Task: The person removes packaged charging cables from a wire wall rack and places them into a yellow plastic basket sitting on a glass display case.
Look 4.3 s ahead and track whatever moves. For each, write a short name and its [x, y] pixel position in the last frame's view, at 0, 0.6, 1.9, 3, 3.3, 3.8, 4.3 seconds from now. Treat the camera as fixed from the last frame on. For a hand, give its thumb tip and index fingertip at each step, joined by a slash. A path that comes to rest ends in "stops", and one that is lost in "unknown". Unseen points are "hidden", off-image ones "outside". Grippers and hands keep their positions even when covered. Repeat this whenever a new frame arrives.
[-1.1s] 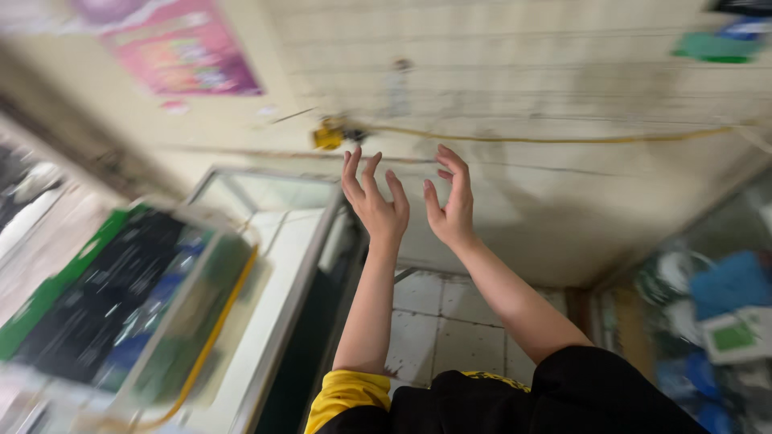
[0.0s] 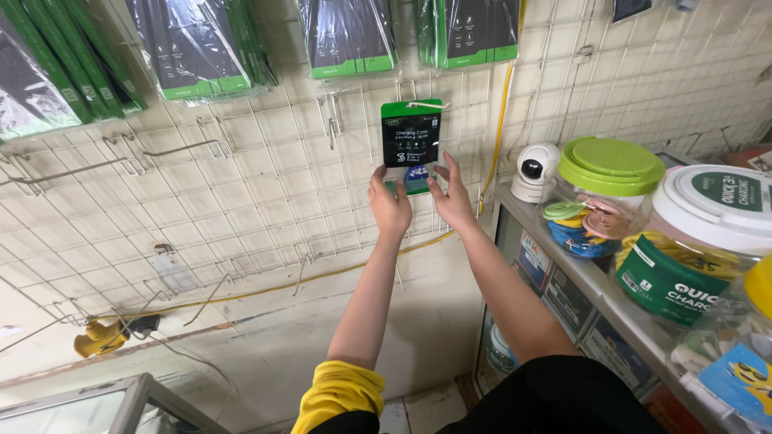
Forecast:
green and black charging cable packet: [411, 146] [435, 157] [215, 285] outside outside outside outside
left hand: [399, 181]/[382, 165] [416, 177]/[406, 168] [189, 341]/[183, 340] outside outside outside outside
right hand: [431, 182]/[447, 154] [466, 178]/[469, 160] [265, 292]/[268, 282] outside outside outside outside

